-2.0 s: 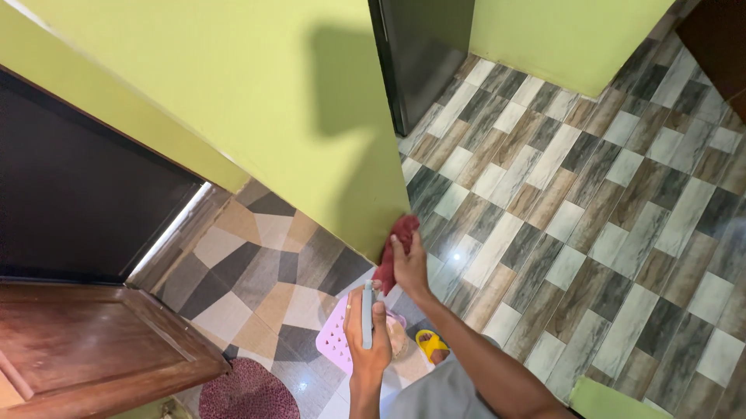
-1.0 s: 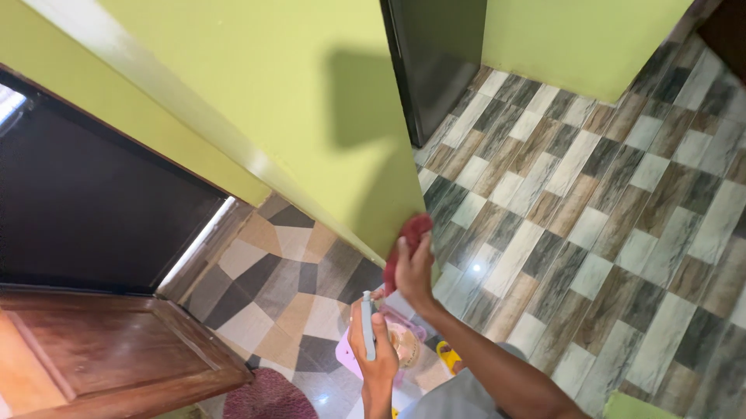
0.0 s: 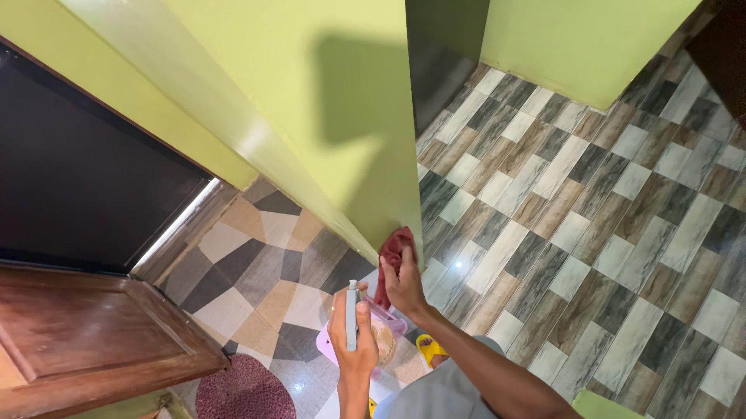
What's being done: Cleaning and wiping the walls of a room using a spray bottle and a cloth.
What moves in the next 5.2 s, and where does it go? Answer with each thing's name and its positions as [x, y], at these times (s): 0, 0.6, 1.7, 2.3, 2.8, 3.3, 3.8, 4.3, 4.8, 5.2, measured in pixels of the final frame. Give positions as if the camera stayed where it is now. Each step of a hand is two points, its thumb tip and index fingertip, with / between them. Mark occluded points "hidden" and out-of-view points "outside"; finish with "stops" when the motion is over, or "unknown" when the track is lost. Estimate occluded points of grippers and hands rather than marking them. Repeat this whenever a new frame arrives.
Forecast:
red cloth: [392, 258] [393, 259] [400, 212] [426, 217] [383, 305] [364, 302] [373, 309] [502, 277] [499, 271] [470, 290]
spray bottle with grey trigger head: [361, 326] [366, 323] [349, 344] [316, 365] [295, 381] [266, 393] [265, 366] [392, 317] [444, 302] [395, 280]
left hand: [360, 298]/[362, 284] [368, 299]/[370, 287] [355, 315]/[357, 300] [323, 344]/[322, 331] [303, 359]/[299, 349] [276, 372]/[274, 362] [281, 352]/[277, 338] [412, 308]/[408, 293] [465, 293]/[462, 285] [416, 272]/[416, 264]
right hand: [382, 258]/[392, 248] [391, 252]/[399, 236] [381, 215]/[393, 205] [415, 227]/[434, 212] [377, 309]/[383, 297] [361, 308]/[368, 296] [399, 304]/[410, 292] [510, 263]/[523, 264] [513, 264]/[523, 257] [469, 276]/[489, 267]

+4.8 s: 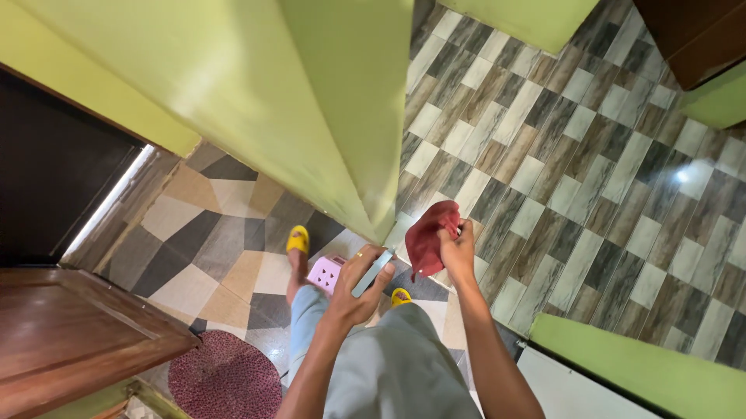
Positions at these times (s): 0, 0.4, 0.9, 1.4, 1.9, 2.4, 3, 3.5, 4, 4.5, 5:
red cloth: [429, 236] [404, 256] [358, 235] [344, 235] [338, 228] [345, 184] [353, 212] [347, 171] [333, 206] stops
spray bottle with grey trigger head: [372, 276] [323, 260] [289, 274] [300, 272] [319, 259] [291, 250] [315, 240] [295, 246] stops
left hand: [390, 266]/[388, 258] [343, 250]/[343, 241] [300, 261]/[310, 253] [313, 257]/[321, 251] [327, 253]/[331, 243] [295, 240]/[303, 227] [324, 222]/[322, 219] [300, 236]/[297, 218] [306, 236]/[293, 222] [310, 238]/[298, 233] [312, 236]/[300, 234]
right hand: [441, 229]/[450, 221] [402, 244]/[420, 233] [360, 236]/[370, 225] [349, 237]/[352, 231] [331, 235]/[330, 231] [335, 206]/[330, 204] [363, 214]/[352, 206] [334, 192]/[349, 174] [328, 197]/[335, 184] stops

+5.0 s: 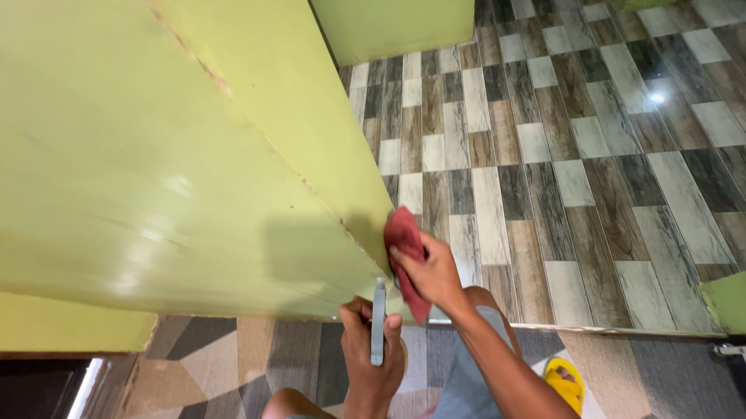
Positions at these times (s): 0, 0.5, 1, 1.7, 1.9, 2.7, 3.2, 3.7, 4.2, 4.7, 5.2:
red cloth: [406, 256] [417, 261] [408, 219] [394, 213] [398, 228] [417, 264] [402, 243] [382, 194] [435, 316] [452, 256] [477, 278]
spray bottle with grey trigger head: [380, 332] [380, 334] [372, 330] [383, 327] [382, 328] [385, 319] [375, 373] [373, 367] [381, 362] [412, 342] [456, 322]
left hand: [397, 312]/[373, 315] [392, 317]/[370, 321] [384, 308]/[363, 312] [397, 306]/[373, 288] [398, 306]/[374, 282] [393, 283]/[374, 269] [375, 351]/[365, 313] [369, 346]/[368, 316] [384, 338]/[387, 318] [420, 321]/[415, 308] [464, 307]/[445, 302]
right hand: [394, 248]/[392, 235] [408, 276]/[396, 270] [398, 214]/[401, 183] [392, 216]/[385, 194] [398, 226]/[393, 204] [436, 280]/[395, 266] [398, 275]/[386, 262] [385, 230]/[373, 212] [452, 290]/[439, 299] [446, 261]/[447, 255] [475, 284]/[477, 274]

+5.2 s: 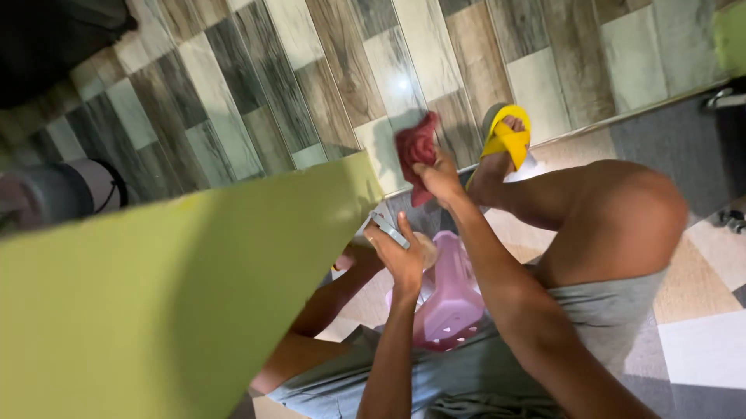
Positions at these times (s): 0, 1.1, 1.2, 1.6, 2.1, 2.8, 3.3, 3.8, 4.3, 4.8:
red cloth: [416, 151] [379, 143] [378, 141] [386, 162] [371, 160] [356, 161] [375, 159] [383, 187] [366, 152] [381, 179]
spray bottle with grey trigger head: [399, 237] [410, 236] [413, 237] [408, 236] [404, 234] [397, 242] [396, 241] [390, 245] [381, 256] [384, 253]
left hand: [405, 215]/[379, 213] [423, 221]/[402, 209] [424, 221]/[403, 209] [417, 221]/[396, 210] [413, 217]/[392, 206] [403, 226]/[383, 212] [403, 226]/[381, 212] [394, 230]/[371, 216] [382, 244]/[361, 226] [385, 240]/[365, 220]
right hand: [415, 163]/[415, 144] [380, 160]/[385, 154] [381, 159]/[385, 152] [385, 180]/[389, 174] [366, 164]/[371, 156] [352, 166]/[360, 163] [362, 170]/[368, 162] [374, 194]/[381, 185] [363, 191]/[366, 179] [361, 172]/[366, 167]

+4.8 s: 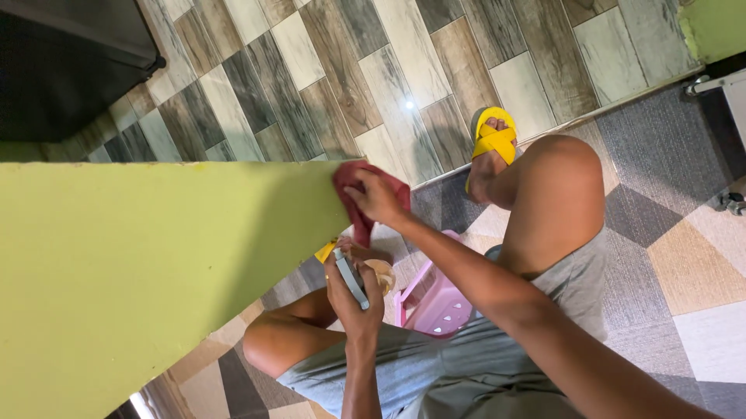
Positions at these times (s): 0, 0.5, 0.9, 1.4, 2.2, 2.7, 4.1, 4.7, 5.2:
red cloth: [364, 196] [332, 133] [364, 217] [375, 169] [420, 235] [407, 229] [441, 159] [436, 183] [437, 259]
spray bottle with grey trigger head: [359, 278] [349, 282] [344, 287] [340, 319] outside outside [397, 184] [374, 238] [374, 238]
left hand: [360, 264]/[340, 244] [357, 266]/[334, 245] [355, 265]/[336, 243] [368, 266]/[351, 236] [373, 301]/[373, 278] [368, 297]/[363, 271] [400, 193]/[385, 177] [431, 207]/[421, 195] [413, 276]/[402, 254]
right hand: [342, 189]/[348, 184] [344, 189]/[356, 187] [342, 213]/[358, 209] [403, 207]/[413, 200] [476, 190]/[470, 185] [457, 203]/[459, 173] [450, 152]/[444, 142] [472, 177]/[438, 148] [486, 227]/[471, 207]

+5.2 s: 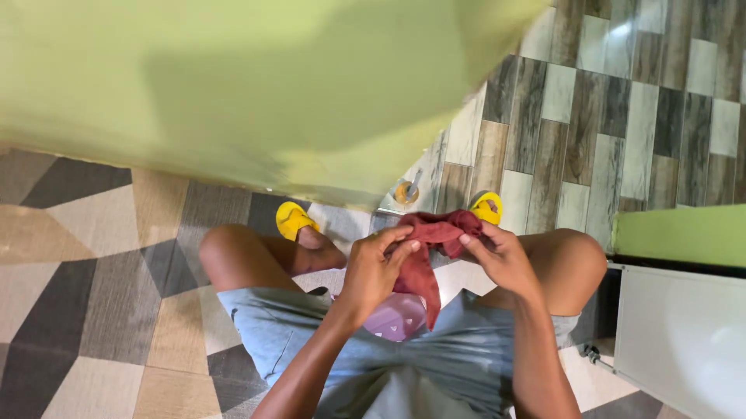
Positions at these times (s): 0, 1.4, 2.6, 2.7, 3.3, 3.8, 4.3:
red cloth: [427, 248] [429, 242] [456, 251] [458, 261] [433, 250] [397, 242] [389, 243]
left hand: [416, 245]/[410, 229] [425, 240]/[435, 231] [426, 230]/[425, 229] [426, 223]/[430, 227] [404, 272]/[394, 243] [381, 243]/[395, 243] [389, 240]/[387, 231]
right hand: [462, 241]/[455, 225] [450, 266]/[442, 249] [506, 244]/[514, 238] [508, 244]/[513, 240] [473, 259]/[478, 236] [418, 278]/[415, 262] [444, 205]/[446, 197]

